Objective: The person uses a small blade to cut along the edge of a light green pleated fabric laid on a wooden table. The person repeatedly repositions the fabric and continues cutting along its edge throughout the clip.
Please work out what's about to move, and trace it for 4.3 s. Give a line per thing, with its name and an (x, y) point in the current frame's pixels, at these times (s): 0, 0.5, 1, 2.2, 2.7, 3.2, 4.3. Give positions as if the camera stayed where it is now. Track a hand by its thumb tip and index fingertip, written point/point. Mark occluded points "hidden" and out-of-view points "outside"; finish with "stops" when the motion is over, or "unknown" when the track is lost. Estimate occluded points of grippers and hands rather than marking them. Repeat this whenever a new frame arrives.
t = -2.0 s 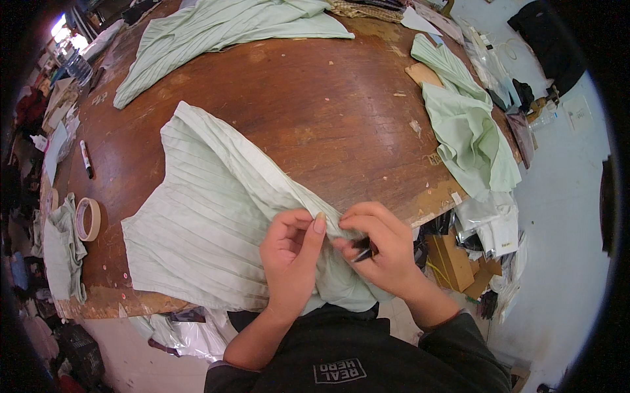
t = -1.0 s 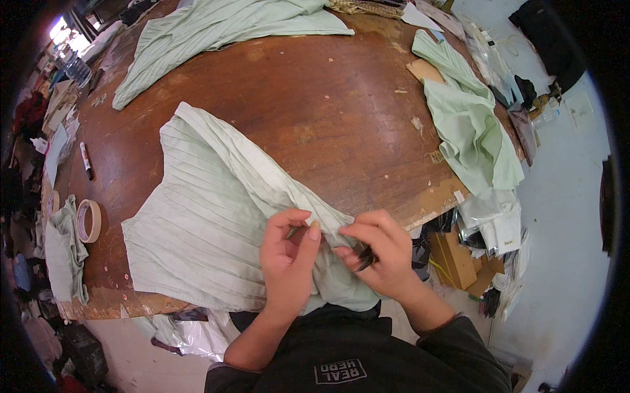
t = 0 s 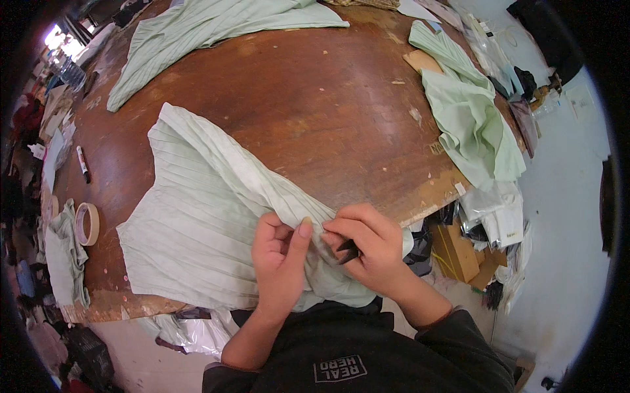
black and yellow thread snips: (349, 252) (375, 231) (355, 250) (338, 228) (347, 226) (367, 233) (377, 228)
left hand: (305, 224)/(297, 214) (301, 230)/(295, 216) (303, 229)/(299, 215) (301, 225)/(294, 218) (302, 226)/(297, 217) (318, 217)/(312, 217) (315, 212)/(307, 216)
right hand: (330, 241)/(333, 226) (346, 219)/(343, 202) (334, 241)/(331, 226) (327, 238)/(328, 221) (330, 240)/(334, 216) (343, 232)/(342, 220) (348, 244)/(356, 210)

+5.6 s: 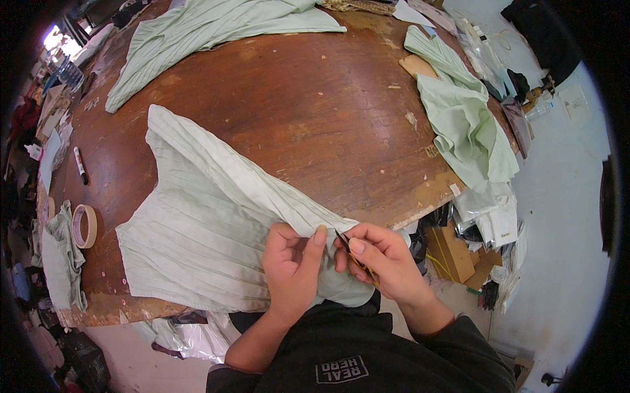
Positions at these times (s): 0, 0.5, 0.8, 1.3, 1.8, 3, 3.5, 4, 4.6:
light green pleated sleeveless top: (236, 226) (236, 226) (236, 227) (238, 226) (260, 208) (248, 206) (220, 230) (206, 238) (205, 232)
black and yellow thread snips: (356, 256) (356, 257) (357, 259) (355, 242) (391, 187) (384, 217) (333, 279) (328, 280) (331, 286)
left hand: (321, 233)/(307, 234) (319, 233)/(306, 233) (320, 234)/(307, 234) (319, 231)/(310, 226) (286, 244)/(276, 212) (274, 186)/(254, 162) (213, 206)/(194, 180) (198, 243)/(180, 236) (272, 226)/(283, 245)
right hand: (352, 242)/(337, 246) (349, 239)/(339, 248) (347, 240)/(339, 249) (336, 244)/(347, 217) (366, 187)/(367, 193) (357, 214)/(354, 217) (317, 270)/(313, 260) (299, 271)/(301, 265) (310, 269)/(307, 262)

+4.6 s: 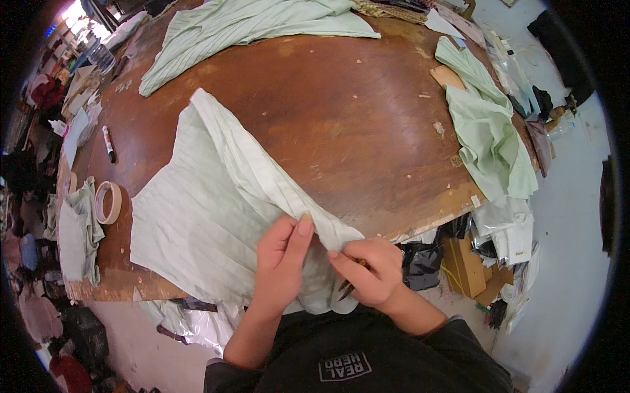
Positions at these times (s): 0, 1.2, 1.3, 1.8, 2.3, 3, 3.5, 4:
light green pleated sleeveless top: (236, 216) (249, 209) stops
black and yellow thread snips: (352, 280) (342, 283) (364, 269) (364, 258) (362, 261) (377, 242) (361, 226) (351, 228)
left hand: (303, 217)/(310, 237) (311, 212)/(320, 202) (310, 215)/(317, 203) (326, 220)/(317, 211) (328, 221)/(320, 211) (326, 220)/(317, 208) (323, 219)/(312, 199) (323, 221)/(313, 200)
right hand: (334, 262)/(333, 254) (333, 265)/(332, 251) (344, 250)/(347, 240) (348, 240)/(350, 230) (350, 241)/(351, 233) (353, 236)/(358, 217) (351, 234)/(360, 210) (346, 238)/(354, 217)

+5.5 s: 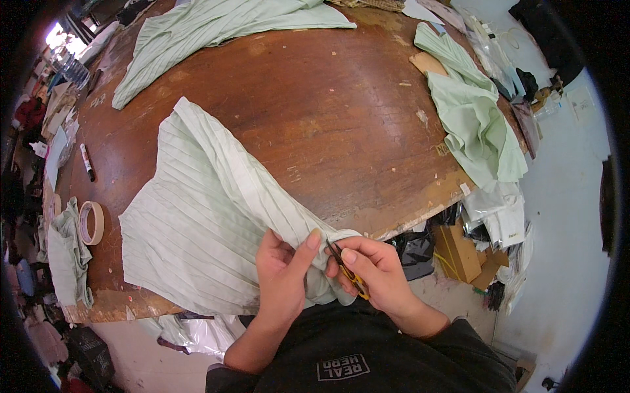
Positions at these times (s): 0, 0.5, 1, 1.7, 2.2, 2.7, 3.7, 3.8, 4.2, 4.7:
light green pleated sleeveless top: (226, 221) (228, 221) (228, 221) (234, 220) (233, 220) (403, 44) (305, 162) (302, 162) (299, 164) (290, 161)
black and yellow thread snips: (348, 270) (348, 268) (348, 269) (391, 240) (360, 254) (476, 219) (355, 206) (355, 201) (306, 242) (303, 255)
left hand: (315, 235)/(302, 222) (316, 235)/(304, 221) (318, 238)/(305, 222) (312, 234)/(303, 216) (308, 216)/(292, 190) outside (263, 227)/(261, 206) (263, 225)/(261, 205) (260, 228)/(260, 210) (262, 230)/(253, 211)
right hand: (345, 252)/(328, 252) (347, 249)/(329, 249) (343, 247)/(332, 253) (360, 228)/(366, 224) (339, 248)/(352, 225) (460, 162)/(480, 144) (339, 201)/(347, 183) (338, 200)/(345, 180) (288, 240)/(285, 221) (292, 238)/(279, 224)

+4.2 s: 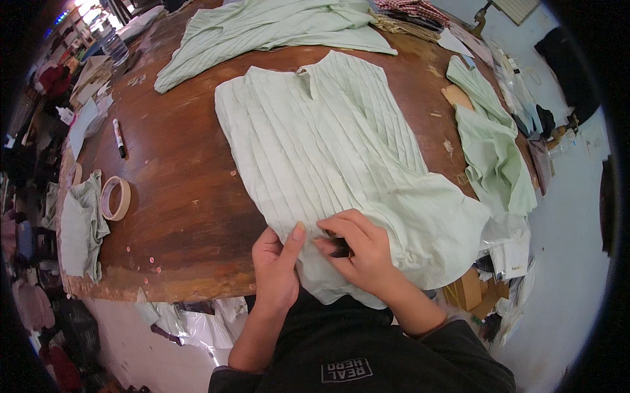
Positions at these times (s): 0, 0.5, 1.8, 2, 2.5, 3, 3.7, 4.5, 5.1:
black and yellow thread snips: (340, 247) (338, 257) (356, 229) (351, 224) (356, 238) (351, 229) (331, 230) (335, 232) (351, 276)
left hand: (299, 229)/(299, 212) (300, 230)/(292, 212) (301, 233)/(292, 216) (301, 234)/(290, 212) (303, 234)/(293, 212) (308, 227)/(293, 208) (312, 231)/(298, 210) (312, 232)/(297, 209) (322, 240)/(317, 226)
right hand: (322, 243)/(324, 225) (327, 241)/(321, 226) (330, 232)/(332, 209) (334, 232)/(344, 202) (338, 245)/(346, 218) (343, 238)/(349, 216) (335, 239)/(336, 219) (338, 240)/(341, 221) (348, 259)/(331, 257)

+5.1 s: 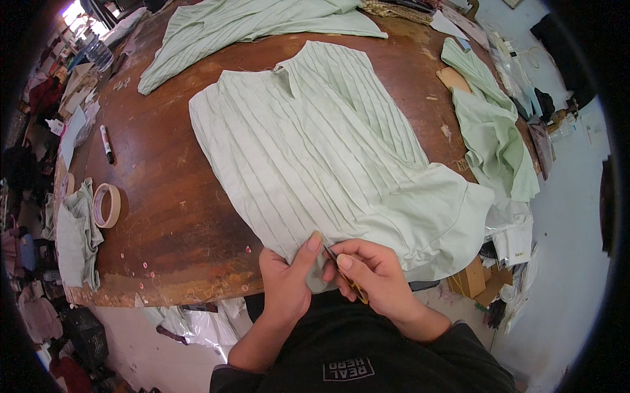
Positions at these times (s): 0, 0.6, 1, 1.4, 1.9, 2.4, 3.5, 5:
black and yellow thread snips: (345, 274) (345, 269) (345, 268) (343, 266) (346, 268) (363, 267) (342, 245) (354, 280)
right hand: (341, 257)/(325, 254) (342, 252)/(327, 253) (339, 249)/(329, 253) (339, 249)/(331, 256) (336, 276)/(333, 243) (345, 275)/(349, 246) (346, 252)/(350, 233) (355, 262)/(335, 258)

